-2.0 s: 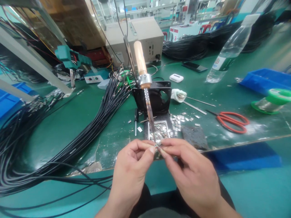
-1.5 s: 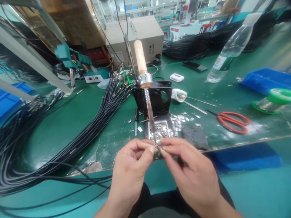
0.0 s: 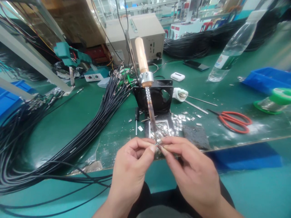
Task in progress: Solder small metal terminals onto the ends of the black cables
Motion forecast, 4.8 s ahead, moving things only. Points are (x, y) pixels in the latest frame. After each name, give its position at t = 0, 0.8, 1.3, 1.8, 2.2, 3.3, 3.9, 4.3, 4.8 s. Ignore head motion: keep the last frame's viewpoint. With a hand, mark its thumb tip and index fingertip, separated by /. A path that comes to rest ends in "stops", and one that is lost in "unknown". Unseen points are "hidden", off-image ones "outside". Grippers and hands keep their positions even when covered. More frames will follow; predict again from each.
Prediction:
left hand: (156, 144)/(155, 150) (156, 143)/(154, 151) (156, 144)/(154, 152) (159, 149)/(157, 156) (161, 147)/(157, 159) (157, 145)/(155, 153) stops
right hand: (168, 149)/(162, 151) (168, 150)/(162, 152) (167, 149)/(162, 152) (163, 148)/(165, 154) (163, 149)/(165, 156) (168, 151)/(165, 155) stops

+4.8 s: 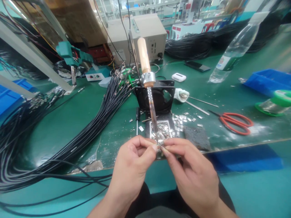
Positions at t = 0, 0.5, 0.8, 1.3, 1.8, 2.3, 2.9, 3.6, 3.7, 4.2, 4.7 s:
black cable with metal terminal: (158, 146) (158, 146) (159, 146) (158, 146) (158, 146) (159, 148) (159, 147) (159, 148) (159, 149) (163, 161) (166, 174)
short piece of solder wire: (161, 145) (162, 145) (163, 142) (161, 141) (161, 141) (162, 142) (162, 142) (162, 142) (162, 143) (166, 153) (169, 163)
left hand: (159, 144)/(155, 152) (158, 144)/(155, 152) (158, 144)/(155, 151) (159, 145)/(155, 152) (159, 144)/(155, 151) (159, 145)/(155, 153) (158, 143)/(155, 151) (158, 145)/(154, 152) (158, 147)/(155, 154) (164, 157)/(159, 166) (166, 168)/(163, 175)
right hand: (169, 151)/(165, 153) (168, 149)/(164, 152) (167, 145)/(165, 149) (162, 142)/(165, 148) (162, 142)/(164, 149) (162, 143)/(164, 149) (162, 143)/(165, 150) (162, 144)/(165, 150) (163, 145)/(165, 151) (167, 154)/(171, 164) (170, 165)/(175, 176)

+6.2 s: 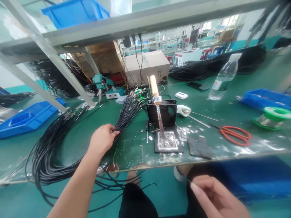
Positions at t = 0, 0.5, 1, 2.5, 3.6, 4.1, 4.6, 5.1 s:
black cable with metal terminal: hidden (97, 106) (162, 168) (173, 169) (170, 164) (170, 160) (167, 153) (166, 151)
short piece of solder wire: hidden hidden (199, 177) (179, 163) (172, 157) (172, 157) (173, 156) (170, 152)
left hand: (118, 130)/(115, 132) (101, 117)/(97, 122) (154, 170)/(157, 175) (166, 171)/(169, 174) (171, 163)/(169, 172) (170, 159)/(165, 168) (167, 152)/(165, 161) (167, 150)/(162, 157)

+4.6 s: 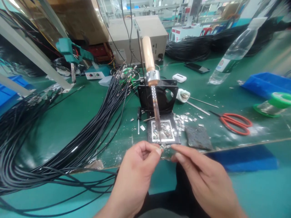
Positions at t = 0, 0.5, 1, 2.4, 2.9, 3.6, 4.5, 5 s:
black cable with metal terminal: (162, 148) (162, 146) (162, 144) (162, 144) (161, 144) (161, 145) (162, 143) (162, 142)
short piece of solder wire: (170, 151) (166, 148) (166, 145) (165, 144) (164, 143) (171, 136) (164, 136) (164, 136)
left hand: (163, 147)/(159, 157) (162, 146)/(155, 153) (164, 143)/(155, 150) stops
right hand: (178, 156)/(172, 149) (173, 149)/(171, 154) (170, 148)/(169, 152) (171, 146)/(168, 151) (171, 146)/(169, 151) (174, 138)/(171, 138) (165, 136)/(166, 149) (165, 135)/(167, 149)

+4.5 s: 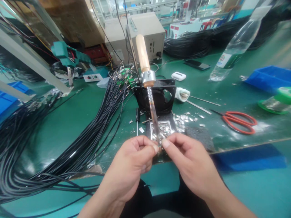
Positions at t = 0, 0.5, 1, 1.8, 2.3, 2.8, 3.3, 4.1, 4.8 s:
black cable with metal terminal: (161, 147) (160, 147) (163, 147) (162, 146) (163, 147) (163, 149) (164, 161) (166, 175) (167, 209)
short piece of solder wire: (163, 140) (163, 140) (163, 140) (163, 139) (164, 139) (164, 141) (167, 155) (169, 164) hidden
left hand: (161, 150)/(152, 154) (161, 150)/(152, 154) (163, 147)/(153, 154) (163, 147)/(153, 154) (163, 146)/(152, 154) (165, 147)/(153, 156) (166, 159)/(160, 168) (166, 172)/(162, 181) (167, 206)/(171, 198)
right hand: (163, 140)/(165, 154) (163, 139)/(166, 154) (163, 140)/(165, 153) (163, 139)/(167, 154) (163, 139)/(166, 153) (163, 142)/(167, 156) (168, 155)/(169, 169) (170, 168)/(170, 179) (202, 141)/(208, 137)

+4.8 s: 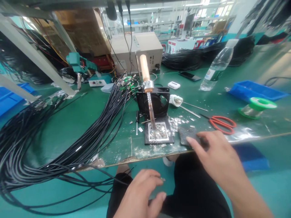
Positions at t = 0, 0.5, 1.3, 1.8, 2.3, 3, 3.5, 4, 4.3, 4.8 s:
black cable with metal terminal: hidden hidden hidden hidden hidden (84, 56) (125, 115) (172, 183) (171, 184) (170, 186)
dark grey cleaning pad: (188, 136) (188, 139) (159, 150) (159, 150) (186, 138) stops
short piece of solder wire: hidden hidden hidden hidden hidden (225, 152) (202, 160) (175, 169) (174, 171) (173, 173)
left hand: (161, 194)/(165, 189) (156, 177)/(159, 172) (155, 183)/(157, 164) (156, 186)/(156, 165) (124, 131)/(123, 126) (102, 79)/(103, 81) unknown
right hand: (191, 138)/(197, 136) (194, 139)/(198, 142) (165, 150)/(166, 154) (164, 153)/(165, 157) (192, 136)/(195, 139) (228, 162)/(221, 158) unknown

